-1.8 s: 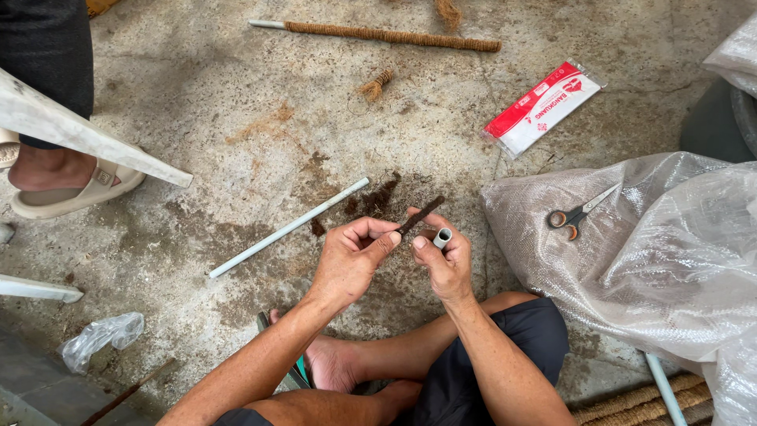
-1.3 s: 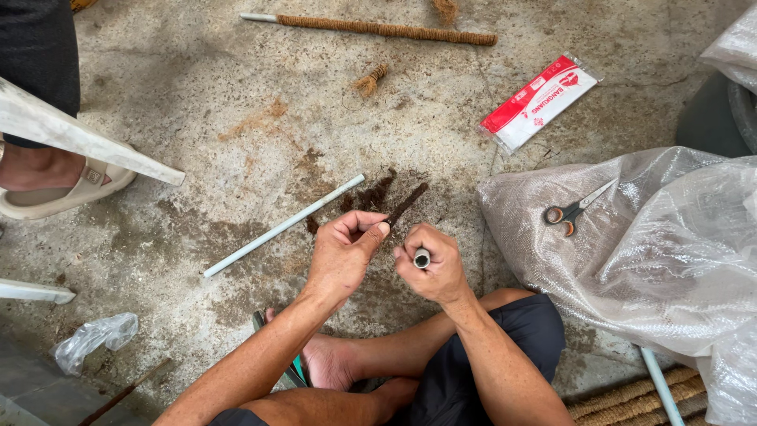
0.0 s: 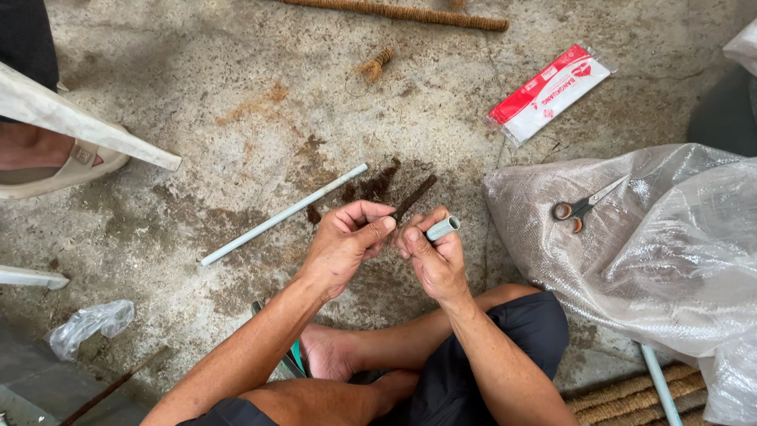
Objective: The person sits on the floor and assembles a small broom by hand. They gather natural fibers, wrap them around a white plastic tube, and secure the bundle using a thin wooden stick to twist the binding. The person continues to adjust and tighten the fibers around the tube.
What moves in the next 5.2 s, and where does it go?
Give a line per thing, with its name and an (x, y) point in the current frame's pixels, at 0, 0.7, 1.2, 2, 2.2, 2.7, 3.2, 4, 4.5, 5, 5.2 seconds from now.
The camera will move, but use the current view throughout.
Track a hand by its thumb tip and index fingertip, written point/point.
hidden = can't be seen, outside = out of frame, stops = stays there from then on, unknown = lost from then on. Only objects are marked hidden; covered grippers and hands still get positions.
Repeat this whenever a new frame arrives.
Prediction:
thin wooden stick wrapped with dark fiber: (397, 214) (420, 218) (469, 207) (490, 204) (487, 205) (474, 205) (476, 203) (458, 211) (453, 209) (445, 214) (443, 214)
short pale plastic tube: (441, 230) (463, 230) (546, 208) (558, 205) (555, 206) (544, 202) (538, 204) (526, 216) (518, 216) (513, 218) (512, 218)
small tuft of dark brown fiber: (349, 193) (349, 193) (349, 193) (348, 197) (346, 200) (372, 185) (464, 201) (471, 200) (469, 200) hidden hidden
left hand: (390, 222)/(394, 216) (415, 228)/(422, 215) (351, 198)/(351, 193) (351, 201)/(344, 194) (347, 202)/(345, 201) (368, 184)/(368, 183) (460, 204)/(467, 194) (463, 206)/(471, 193) (460, 204)/(467, 193) (464, 211)/(464, 197) (461, 209)/(463, 199)
right hand: (414, 232)/(421, 231) (428, 224)/(429, 217) (507, 196)/(505, 191) (525, 194)/(527, 191) (522, 196)/(526, 193) (509, 195)/(511, 189) (510, 204)/(502, 196) (498, 217)/(492, 210) (488, 218)/(485, 209) (482, 219)/(482, 210) (482, 219)/(482, 212)

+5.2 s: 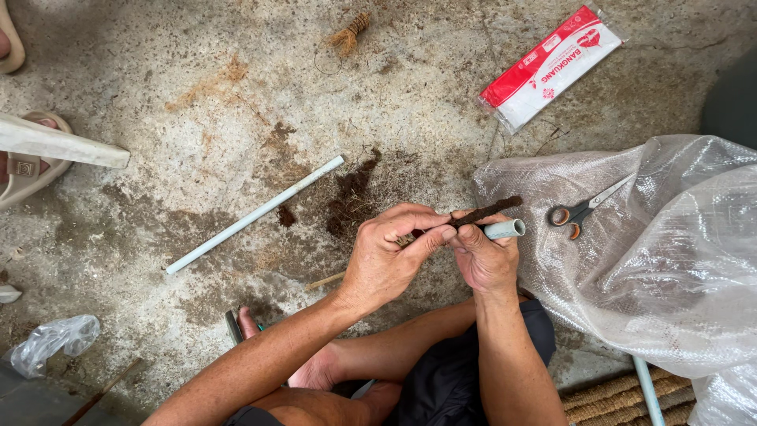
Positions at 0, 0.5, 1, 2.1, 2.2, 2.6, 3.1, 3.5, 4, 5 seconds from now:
thin wooden stick wrapped with dark fiber: (426, 233) (446, 224) (442, 224) (427, 223) (429, 226) (430, 226) (420, 223) (408, 220) (358, 225) (359, 241)
short pale plastic tube: (503, 231) (492, 231) (490, 231) (476, 231) (476, 230) (474, 230) (467, 233) (455, 239) (399, 281) (449, 228)
left hand: (445, 236)/(448, 223) (440, 229)/(441, 225) (436, 237)/(443, 228) (422, 231)/(424, 222) (420, 232)/(422, 218) (420, 238)/(426, 230) (415, 235)/(418, 225) (406, 231)/(411, 217) (381, 217)/(381, 206) (395, 240)/(399, 231)
right hand: (469, 232)/(469, 223) (461, 233)/(456, 222) (458, 232)/(459, 222) (441, 237)/(437, 216) (442, 238)/(437, 223) (441, 235)/(436, 228) (443, 236)/(430, 203) (428, 241)/(435, 245) (393, 271)/(403, 274) (416, 236)/(431, 248)

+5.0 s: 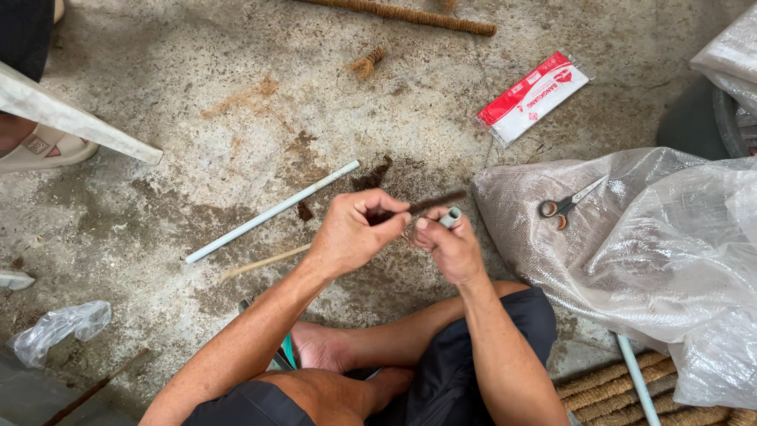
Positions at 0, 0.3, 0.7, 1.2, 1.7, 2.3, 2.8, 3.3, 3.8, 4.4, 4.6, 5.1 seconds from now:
thin wooden stick wrapped with dark fiber: (374, 219) (372, 213) (313, 224) (380, 230) (360, 208) (316, 232) (363, 208) (307, 231) (367, 232) (308, 235) (303, 224) (396, 247)
short pale plastic tube: (448, 219) (400, 255) (423, 255) (453, 218) (400, 258) (441, 231) (422, 227) (396, 270) (442, 216) (385, 254) (392, 261) (440, 223)
left hand: (405, 218)/(408, 213) (392, 210)/(391, 197) (387, 251)/(388, 257) (405, 239)/(409, 233) (385, 204)/(384, 198) (389, 268)/(390, 265) (388, 207)/(386, 197) (370, 242)/(377, 248) (394, 241)/(396, 239) (374, 220)/(379, 213) (374, 234)/(376, 234) (395, 253)/(396, 249)
right hand: (419, 226)/(432, 237) (400, 252)/(405, 249) (410, 254)/(419, 249) (424, 234)/(438, 234) (389, 250)/(402, 253) (411, 241)/(434, 242) (394, 228)/(408, 237) (394, 259)/(400, 256) (413, 230)/(430, 234) (389, 248)/(394, 245) (395, 249)/(398, 247) (411, 241)/(431, 239)

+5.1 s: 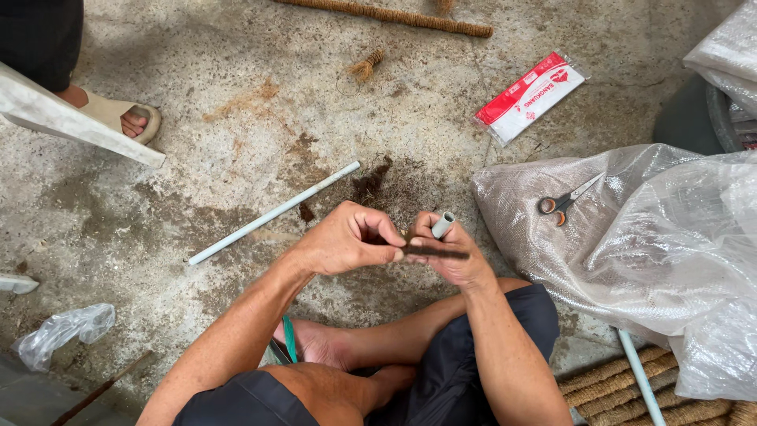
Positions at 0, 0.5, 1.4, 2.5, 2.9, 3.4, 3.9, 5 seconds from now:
thin wooden stick wrapped with dark fiber: (400, 248) (369, 212) (321, 233) (307, 232) (321, 235) (388, 212) (396, 207) (405, 214)
short pale plastic tube: (442, 226) (424, 240) (440, 242) (399, 273) (444, 235) (441, 222) (440, 229) (437, 241)
left hand: (399, 255)/(399, 250) (394, 212)/(390, 206) (391, 269)/(397, 266) (374, 226)/(381, 229) (391, 268)/(393, 268) (390, 219)/(392, 207) (392, 213)/(395, 204) (401, 224)/(405, 213)
right hand: (414, 243)/(433, 242) (397, 233)/(413, 244) (408, 254)/(433, 253) (393, 260)/(403, 258) (412, 246)/(437, 247) (410, 222)/(422, 236) (408, 224)/(418, 211) (404, 228)/(411, 217)

